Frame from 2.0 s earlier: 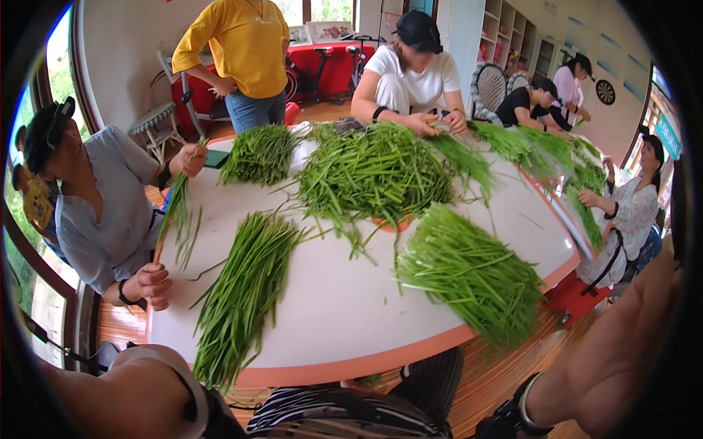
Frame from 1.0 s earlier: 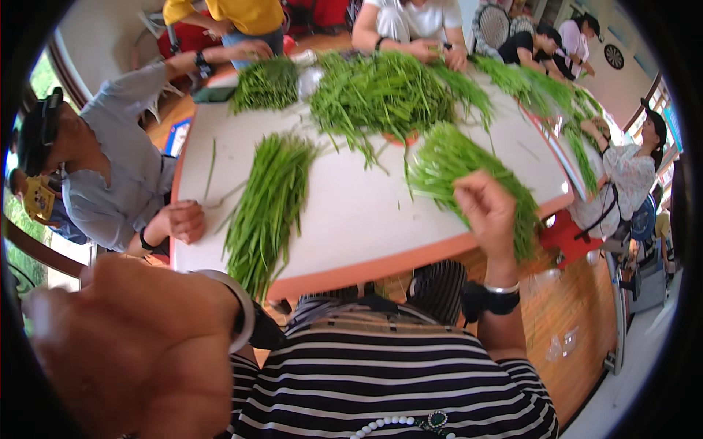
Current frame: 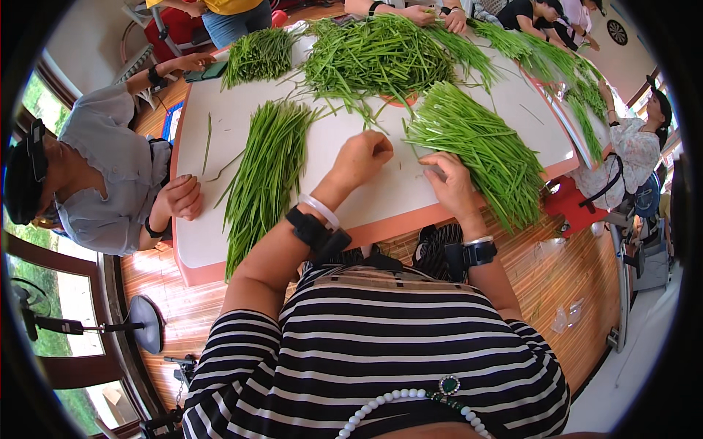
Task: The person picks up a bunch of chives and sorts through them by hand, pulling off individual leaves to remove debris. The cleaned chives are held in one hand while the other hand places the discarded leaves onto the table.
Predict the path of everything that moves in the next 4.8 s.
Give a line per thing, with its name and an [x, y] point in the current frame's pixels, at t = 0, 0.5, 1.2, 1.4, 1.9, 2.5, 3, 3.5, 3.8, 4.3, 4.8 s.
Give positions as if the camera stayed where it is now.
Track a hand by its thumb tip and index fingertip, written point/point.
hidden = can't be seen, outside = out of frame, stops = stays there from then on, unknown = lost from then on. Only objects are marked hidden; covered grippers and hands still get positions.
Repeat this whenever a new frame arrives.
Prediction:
loose chive scraps: [360, 112] [371, 118] [385, 127] [388, 129] [349, 109] hidden hidden hidden hidden hidden hidden
left hand: [388, 152]/[387, 146] [397, 118]/[405, 100] [386, 120]/[397, 109] [386, 121]/[390, 118] [345, 97]/[344, 85] [356, 92]/[358, 74] [336, 93]/[338, 86] [388, 129]/[389, 127] [393, 157]/[394, 157] [393, 165]/[393, 164] [392, 165]/[393, 160]
right hand: [428, 168]/[425, 159] [429, 167]/[426, 162] [429, 166]/[428, 162] [428, 165]/[426, 161] [429, 165]/[426, 161] [427, 166]/[426, 163] [425, 166]/[425, 161] [421, 176]/[418, 171] [446, 180]/[452, 151] [464, 150]/[473, 106] [463, 149]/[471, 109]

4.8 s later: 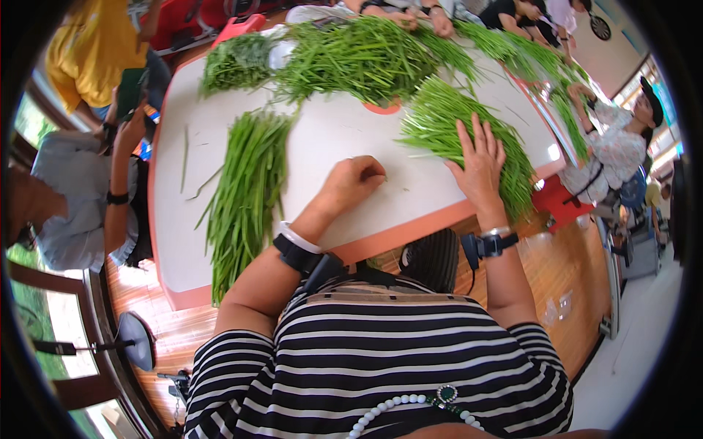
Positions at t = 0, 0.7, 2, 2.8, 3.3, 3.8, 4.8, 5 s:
left hand: [382, 178]/[382, 172] [384, 175]/[382, 170] [386, 174]/[384, 172] [385, 174]/[384, 171] [386, 174]/[384, 172] [400, 178]/[398, 174] [398, 185]/[397, 178] [398, 184]/[397, 178]
right hand: [454, 160]/[463, 119] [410, 178]/[405, 169] [408, 181]/[407, 179] stops

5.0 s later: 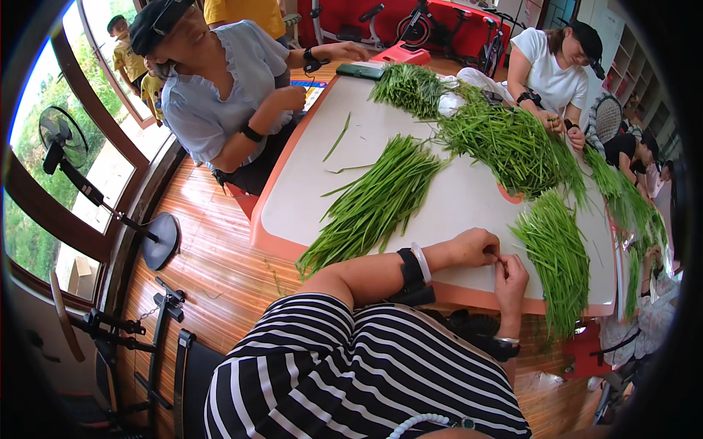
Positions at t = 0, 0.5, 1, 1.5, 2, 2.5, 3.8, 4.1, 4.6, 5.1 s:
small bunch of chives: hidden hidden hidden [516, 243] [492, 228] [463, 263] [463, 266] [465, 264] [454, 265] [456, 261]
left hand: [492, 257]/[494, 252] [489, 256]/[491, 252] [491, 259]/[490, 258] [501, 248]/[503, 247] [469, 173]/[479, 187] [488, 211]/[495, 223] [489, 218]/[497, 229] [493, 217]/[502, 224] [476, 197]/[485, 209] [476, 200]/[485, 204]
right hand: [501, 259]/[502, 257] [522, 265]/[523, 262] [541, 259]/[542, 254] [521, 247]/[525, 245] [520, 273]/[525, 269] [534, 248]/[536, 245] [516, 248]/[521, 249] [505, 241]/[507, 244] [497, 245]/[501, 244] [500, 238]/[504, 242]

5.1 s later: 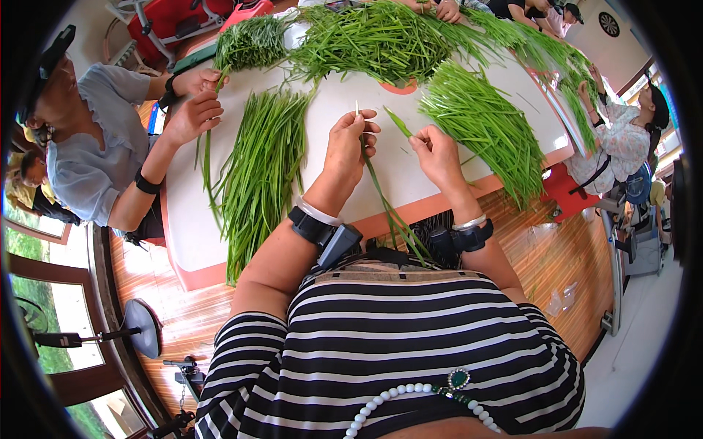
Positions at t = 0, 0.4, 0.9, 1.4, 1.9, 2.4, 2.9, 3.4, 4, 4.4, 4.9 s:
small bunch of chives: [376, 184] [381, 187] [381, 181] [377, 173] [381, 175] [385, 181] [391, 187] [370, 174] [380, 181] [370, 175] [375, 177]
left hand: [362, 113]/[374, 112] [383, 114]/[396, 119] [375, 112]/[388, 115] [336, 100]/[350, 107] [365, 108]/[378, 114] [375, 113]/[384, 120] [395, 123]/[405, 121] [346, 97]/[356, 105] [385, 113]/[393, 121] [356, 99]/[366, 106] [362, 101]/[371, 113]
right hand: [411, 136]/[418, 138] [397, 143]/[403, 143] [404, 142]/[408, 141] [462, 124]/[461, 116] [459, 114]/[457, 111] [456, 116]/[456, 115] [403, 129]/[407, 129] [447, 131]/[449, 129] [441, 121]/[445, 120] [426, 149]/[429, 145] [456, 126]/[458, 125]

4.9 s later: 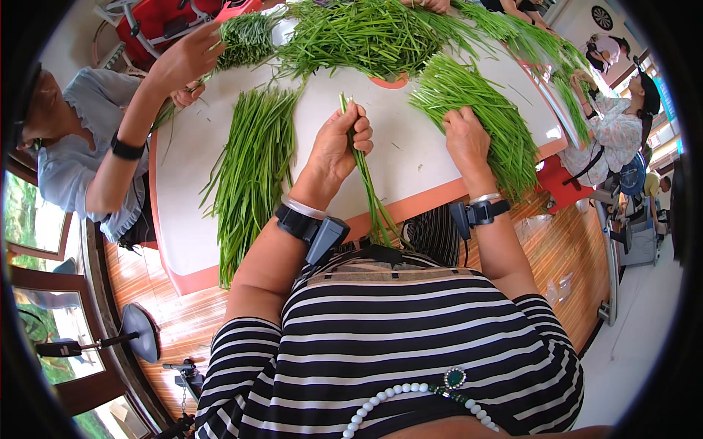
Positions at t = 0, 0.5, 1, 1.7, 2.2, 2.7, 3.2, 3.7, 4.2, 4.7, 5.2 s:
small bunch of chives: [365, 173] [371, 183] [371, 183] [373, 182] [374, 185] [353, 156] [367, 190] stops
left hand: [350, 97]/[359, 109] [379, 119]/[387, 123] [382, 122]/[388, 125] [388, 123]/[394, 120] [384, 116]/[393, 127] [320, 82]/[334, 95] [386, 123]/[391, 123] [386, 125]/[389, 126] [390, 126]/[395, 121] [396, 135]/[400, 125] [390, 128]/[397, 124]
right hand: [447, 120]/[449, 118] [418, 138]/[426, 131] [432, 127]/[434, 123] [403, 133]/[409, 131] [392, 140]/[400, 139] [441, 140]/[444, 139] [424, 127]/[427, 125] [418, 141]/[420, 138] [416, 131]/[420, 129] [407, 131]/[407, 126] [393, 134]/[396, 116]

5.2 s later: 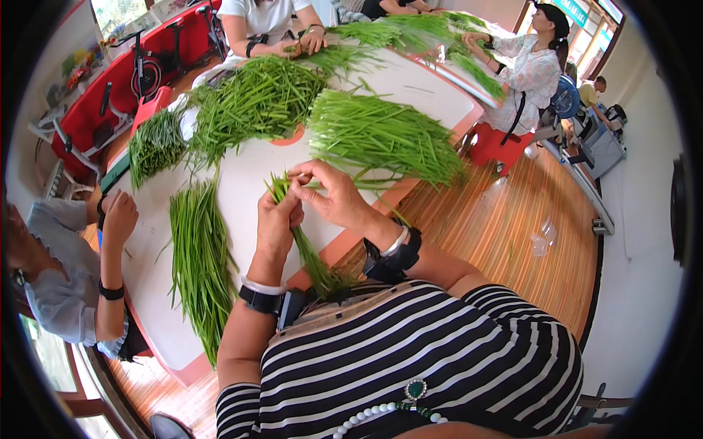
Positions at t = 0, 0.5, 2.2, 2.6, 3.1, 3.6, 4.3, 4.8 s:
small bunch of chives: [303, 241] [267, 228] [309, 233] [309, 234] [301, 234] [280, 227] [269, 222] [269, 225]
left hand: [297, 182]/[303, 176] [217, 167]/[232, 168] [301, 173]/[312, 173] [307, 171]/[314, 174] [286, 169]/[298, 173] [237, 167]/[254, 168] [220, 169]/[231, 173] [217, 170]/[225, 171]
right hand: [300, 188]/[296, 171] [351, 172]/[350, 167] [324, 182]/[326, 181] [327, 195]/[328, 191] [339, 185]/[342, 188] [396, 226]/[393, 219] [399, 216]/[410, 214] [406, 211]/[406, 207]

